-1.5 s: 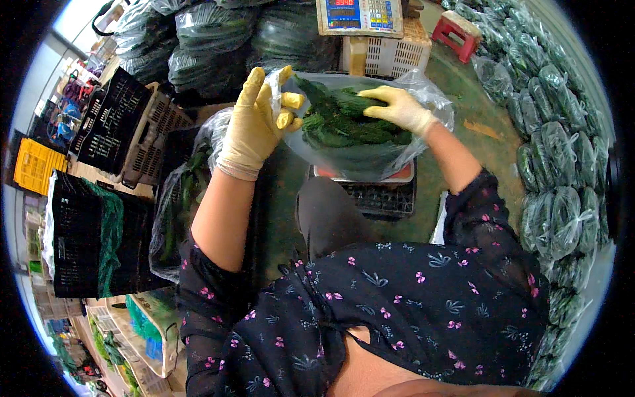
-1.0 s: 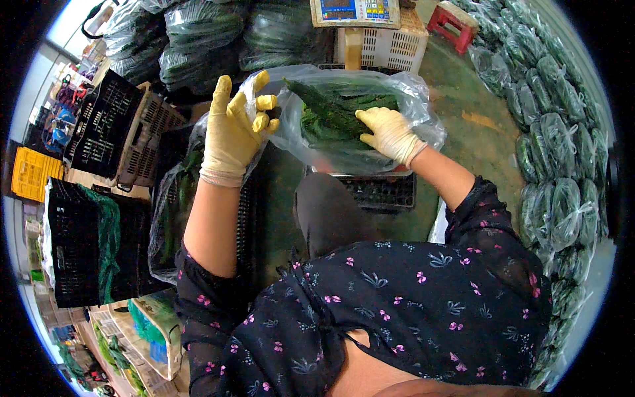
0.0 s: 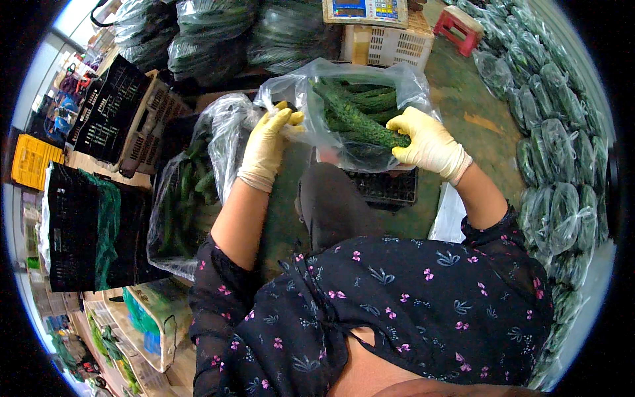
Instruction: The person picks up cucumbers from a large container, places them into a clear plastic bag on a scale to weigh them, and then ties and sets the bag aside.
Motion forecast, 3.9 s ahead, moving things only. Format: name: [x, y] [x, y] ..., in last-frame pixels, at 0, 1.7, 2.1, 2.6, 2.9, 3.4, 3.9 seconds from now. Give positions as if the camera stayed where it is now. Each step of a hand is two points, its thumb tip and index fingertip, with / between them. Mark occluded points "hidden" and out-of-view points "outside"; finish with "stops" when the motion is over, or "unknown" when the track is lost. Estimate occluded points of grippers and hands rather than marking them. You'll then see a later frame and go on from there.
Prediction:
clear plastic bag with handles: [355, 114] [341, 114] [341, 114] [341, 114] [358, 107] stops
long cucumber with a hooked end: [355, 119] hidden [344, 101] [344, 101] [344, 101] [345, 97] [394, 87]
left hand: [283, 110]/[289, 105] [216, 262]/[209, 255] [87, 281]/[87, 253] [289, 111]/[278, 103] [292, 96]/[297, 81] [292, 94]/[293, 74] [281, 94]/[283, 72]
right hand: [399, 149]/[392, 127] [317, 187]/[291, 164] [363, 97]/[356, 80] [407, 112]/[409, 88] [426, 98]/[426, 73] [358, 112]/[352, 93] [414, 85]/[393, 90]

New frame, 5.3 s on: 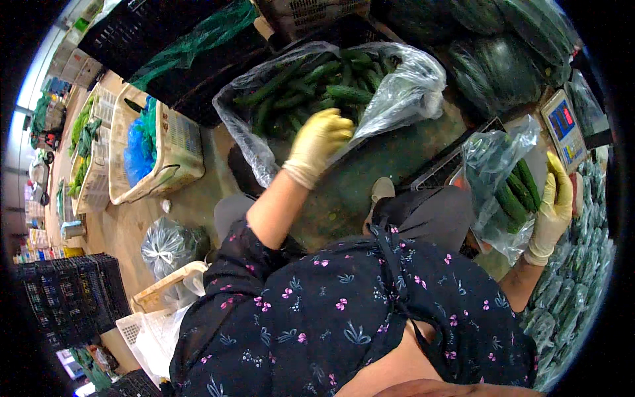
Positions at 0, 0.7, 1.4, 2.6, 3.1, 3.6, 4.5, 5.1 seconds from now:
pair of curved dark green cucumbers: hidden hidden [361, 79] [430, 135] [513, 144] [587, 256] [502, 200] [501, 196]
left hand: [340, 115]/[341, 112] [218, 96]/[226, 93] [241, 93]/[251, 89] [343, 96]/[367, 93] [463, 198]/[462, 212] [497, 247]/[499, 230] [529, 129]/[529, 139] [531, 124]/[532, 131]
right hand: [543, 172]/[544, 157] [333, 145]/[326, 108] [397, 83]/[363, 89] [465, 163]/[419, 134] [526, 159]/[488, 118] [570, 276]/[569, 214] [501, 233]/[500, 201] [496, 203]/[502, 177]

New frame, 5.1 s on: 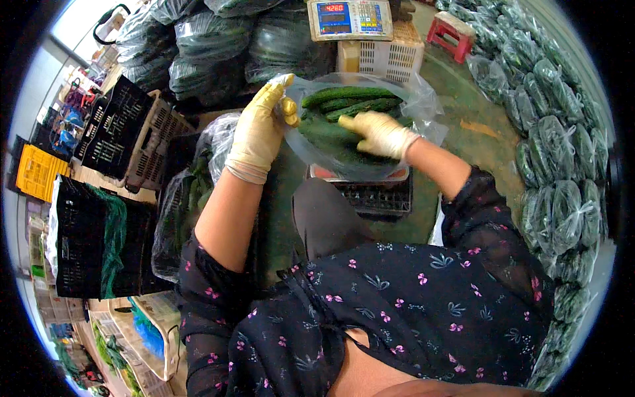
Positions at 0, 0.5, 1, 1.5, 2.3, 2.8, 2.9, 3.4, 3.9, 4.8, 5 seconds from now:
clear plastic bag with handles: [352, 127] [355, 130] [356, 135] [360, 140] stops
long cucumber with a hooked end: [207, 202] [207, 202] [207, 202] [207, 202] [207, 202] [216, 206] [204, 205] [203, 186] [328, 113] [374, 131] [370, 142]
pair of curved dark green cucumbers: [347, 144] [351, 143] [364, 156] [366, 172] stops
left hand: [276, 85]/[293, 80] [268, 96]/[287, 95] [291, 105]/[300, 102] [282, 130]/[271, 122] [162, 276]/[170, 266] [157, 279]/[163, 269] [158, 278]/[164, 268] [175, 251]/[180, 242] [240, 190]/[242, 172] [351, 149]/[347, 110] [347, 152]/[348, 122]
right hand: [364, 145]/[344, 125] [385, 155]/[363, 137] [392, 150]/[382, 127] [437, 135]/[465, 98] [207, 219]/[197, 218] [226, 205]/[216, 193] [216, 205]/[206, 193] [231, 161]/[213, 131] [385, 102]/[357, 84] [414, 113]/[395, 103] [412, 127]/[398, 118]

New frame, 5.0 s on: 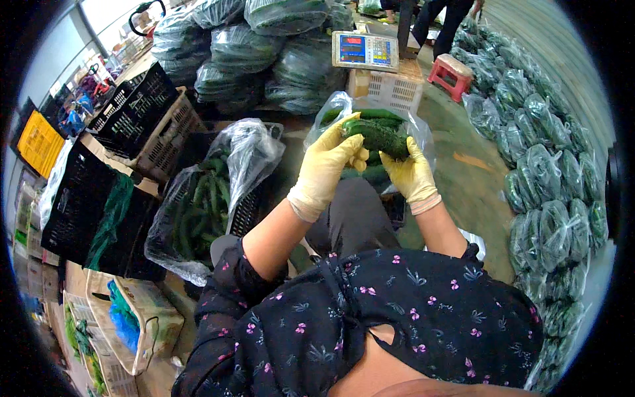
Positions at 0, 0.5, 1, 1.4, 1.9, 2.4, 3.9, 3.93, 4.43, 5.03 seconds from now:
clear plastic bag with handles: [372, 147] [372, 147] [374, 147] [368, 143] [368, 146] [371, 111] [358, 140] stops
long cucumber with a hooked end: [377, 136] [381, 150] [418, 103] [352, 119] [367, 120] [371, 92] [356, 117] [356, 115] [351, 116] [349, 117]
pair of curved dark green cucumbers: [372, 161] [372, 161] [372, 161] [372, 161] [372, 161] [388, 104] [366, 145] stops
left hand: [360, 139]/[361, 120] [345, 143]/[366, 130] [345, 142]/[318, 115] [311, 96]/[327, 100] [304, 105]/[321, 113] [290, 42]/[304, 47] [285, 83]/[300, 90] [286, 83]/[300, 90] [285, 79]/[296, 83] [291, 84]/[302, 89]
right hand: [409, 137]/[398, 132] [424, 145]/[414, 142] [435, 107]/[441, 86] [353, 131]/[345, 116] [448, 152]/[448, 133] [460, 44]/[446, 41] [430, 118]/[434, 105] [432, 119]/[436, 107] [431, 116]/[436, 103] [421, 122]/[429, 109]

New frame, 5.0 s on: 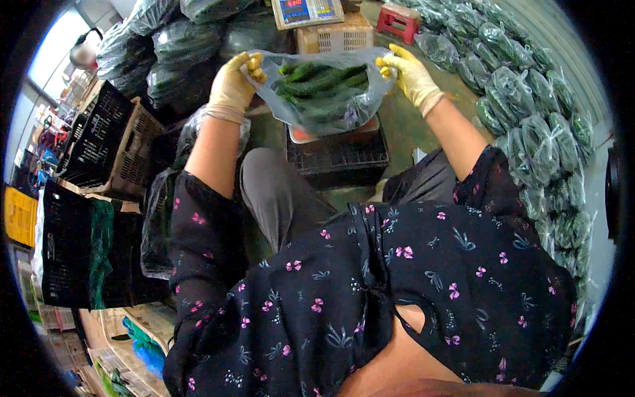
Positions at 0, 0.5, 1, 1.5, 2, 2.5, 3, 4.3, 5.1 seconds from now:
clear plastic bag with handles: [321, 91] [327, 78] [320, 62] [319, 59] [326, 64] [330, 71] [333, 54] [335, 90] [334, 79]
long cucumber with a hooked end: [310, 72] [310, 67] [306, 69] [306, 69] [306, 69] [306, 69] [320, 52] hidden hidden
pair of curved dark green cucumbers: [332, 94] [337, 92] [342, 100] [342, 100] [342, 100] [342, 100] [343, 75] hidden hidden
left hand: [244, 53]/[255, 55] [260, 60]/[263, 59] [259, 70]/[269, 68] [253, 79]/[263, 78] [261, 84]/[268, 84] [261, 78]/[267, 79] [273, 32]/[283, 30] [287, 94]/[291, 93] [278, 69]/[280, 76]
right hand: [384, 57]/[388, 46] [392, 39]/[399, 20] [362, 190]/[361, 190] [367, 200]/[360, 202] [357, 186]/[354, 189] [397, 62]/[428, 38] [390, 11]/[376, 3] [378, 92]/[379, 94] [376, 75]/[383, 79]

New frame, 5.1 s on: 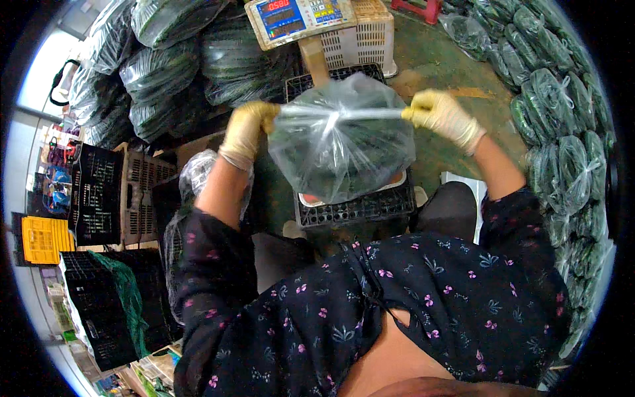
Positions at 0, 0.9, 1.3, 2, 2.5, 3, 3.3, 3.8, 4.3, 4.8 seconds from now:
clear plastic bag with handles: [340, 137] [391, 165] [363, 145] [347, 142] [347, 144] [338, 148] [339, 147] [339, 149] [343, 147] [381, 121]
left hand: [267, 112]/[271, 119] [325, 109]/[341, 97] [272, 90]/[274, 89] [273, 98]/[275, 100] [254, 141]/[255, 133] [313, 184]/[343, 185] [313, 180]/[343, 178] [329, 209]/[364, 212] [329, 206]/[358, 216] [372, 165]/[395, 187]
right hand: [400, 117]/[409, 118] [351, 75]/[328, 89] [331, 160]/[325, 158] [357, 177]/[361, 175] [371, 138]/[369, 119] [316, 122]/[319, 87] [329, 108]/[331, 89] [331, 177]/[335, 149] [327, 164]/[331, 160] [376, 144]/[367, 137]

